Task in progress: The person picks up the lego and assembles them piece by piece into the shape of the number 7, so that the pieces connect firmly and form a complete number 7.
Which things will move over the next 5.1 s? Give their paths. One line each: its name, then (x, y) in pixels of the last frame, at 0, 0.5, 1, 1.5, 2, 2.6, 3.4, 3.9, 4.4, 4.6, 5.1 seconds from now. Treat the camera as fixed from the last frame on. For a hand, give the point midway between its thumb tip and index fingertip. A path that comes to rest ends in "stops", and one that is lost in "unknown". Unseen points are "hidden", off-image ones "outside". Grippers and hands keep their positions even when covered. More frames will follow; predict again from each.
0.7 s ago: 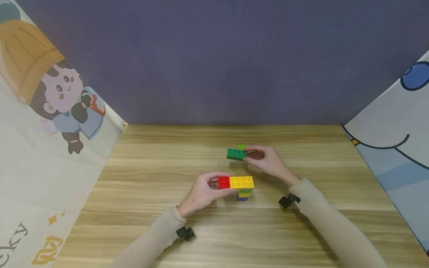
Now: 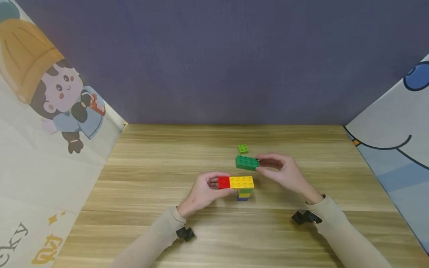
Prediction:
dark green 2x4 lego brick: (247, 163) (241, 175) (234, 181) (231, 180) (231, 180) (231, 181) (232, 182) (232, 183) (233, 185) (233, 183) (232, 180)
small red lego plate: (224, 182) (224, 183) (220, 183) (222, 186) (225, 188) (224, 189) (225, 190) (226, 191) hidden hidden hidden
right hand: (260, 165) (254, 179) (245, 184) (243, 184) (242, 185) (243, 186) (242, 187) (242, 189) (243, 188) (246, 187) (246, 185)

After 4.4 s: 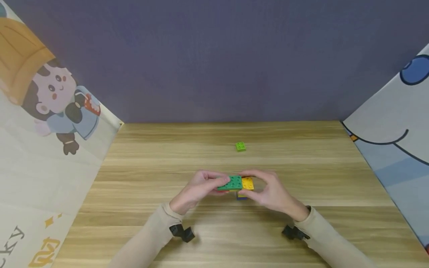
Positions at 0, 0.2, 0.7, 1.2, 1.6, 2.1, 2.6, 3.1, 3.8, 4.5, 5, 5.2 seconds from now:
lime green 2x2 lego brick: (241, 147) (241, 147) (241, 147) (241, 147) (241, 147) (241, 147) (241, 147) (240, 150) (239, 150) (242, 155) (245, 164) (246, 171)
right hand: (241, 186) (243, 185) (244, 183) (245, 182) (247, 179) (253, 154) (250, 147) (246, 147) (244, 149) (247, 155) (250, 165) (251, 171)

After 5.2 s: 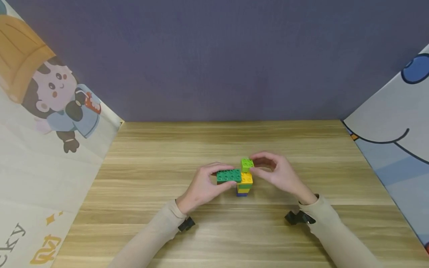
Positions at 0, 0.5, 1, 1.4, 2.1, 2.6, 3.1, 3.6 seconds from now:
dark green 2x4 lego brick: (229, 176) (229, 176) (229, 175) (229, 176) (229, 176) (229, 176) (228, 160) (227, 150)
lime green 2x2 lego brick: (247, 165) (247, 173) (248, 175) (247, 176) (248, 176) (247, 176) (245, 160) (242, 151)
small red lego plate: hidden hidden hidden hidden (223, 185) (223, 184) (221, 168) (222, 155)
yellow, green and blue lego stack: (244, 185) (244, 186) (245, 187) (243, 187) (244, 188) (244, 188) (244, 180) (242, 172)
left hand: (238, 178) (238, 177) (238, 178) (238, 178) (226, 182) (225, 182) (223, 164) (224, 153)
right hand: (252, 165) (252, 176) (252, 180) (251, 181) (253, 181) (254, 185) (253, 173) (248, 163)

